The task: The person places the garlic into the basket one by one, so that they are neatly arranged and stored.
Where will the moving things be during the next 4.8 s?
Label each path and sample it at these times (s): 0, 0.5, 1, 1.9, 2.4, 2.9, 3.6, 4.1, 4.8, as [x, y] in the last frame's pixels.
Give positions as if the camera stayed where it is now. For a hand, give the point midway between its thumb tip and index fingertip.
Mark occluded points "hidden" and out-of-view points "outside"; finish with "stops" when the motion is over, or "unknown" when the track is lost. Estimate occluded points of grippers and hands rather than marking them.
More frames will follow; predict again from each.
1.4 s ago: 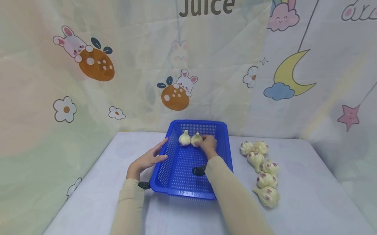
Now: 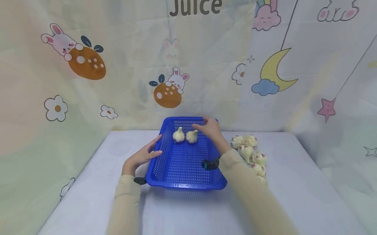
white garlic bulb: [257, 186] [257, 186] [257, 186] [253, 184] [249, 186] [238, 181] [231, 167] [232, 161] [234, 159]
right hand: [200, 121] [220, 134] [245, 167] [259, 189] [254, 190] [243, 184] [235, 168] [236, 161] [238, 160]

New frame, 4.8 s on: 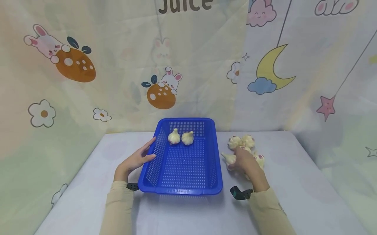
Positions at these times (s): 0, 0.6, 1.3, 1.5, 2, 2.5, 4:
white garlic bulb: [230, 161] [231, 156] [230, 154] [230, 153] [229, 150] [227, 147] [216, 140]
right hand: [234, 162] [233, 157] [232, 156] [232, 154] [231, 150] [229, 147] [220, 140]

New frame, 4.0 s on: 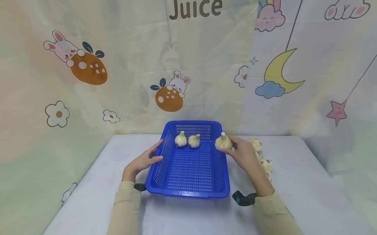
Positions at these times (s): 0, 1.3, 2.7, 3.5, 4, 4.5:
white garlic bulb: [223, 143] [183, 139] [178, 151] stops
right hand: [227, 143] [186, 140] [181, 151] stops

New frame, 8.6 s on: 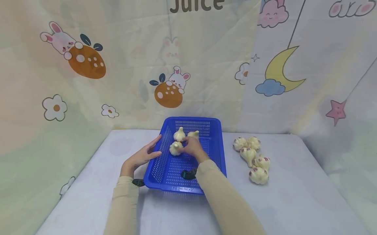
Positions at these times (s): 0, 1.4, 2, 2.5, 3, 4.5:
white garlic bulb: [259, 176] [259, 176] [259, 176] [259, 176] [257, 176] [250, 176]
right hand: [181, 146] [234, 147] [253, 151] [256, 163] [258, 171] [252, 179]

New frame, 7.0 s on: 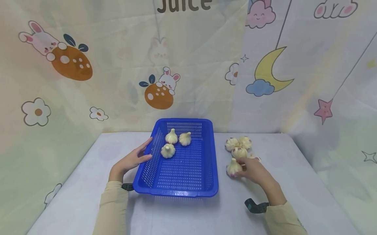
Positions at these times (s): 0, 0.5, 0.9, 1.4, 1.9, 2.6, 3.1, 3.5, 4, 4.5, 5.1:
white garlic bulb: [234, 169] [235, 168] [234, 166] [231, 164] [230, 163] [228, 158] [227, 156] [219, 152] [214, 146] [207, 138] [191, 132]
right hand: [237, 169] [238, 169] [238, 167] [236, 165] [235, 164] [234, 160] [232, 158] [224, 153] [218, 148] [210, 139] [195, 133]

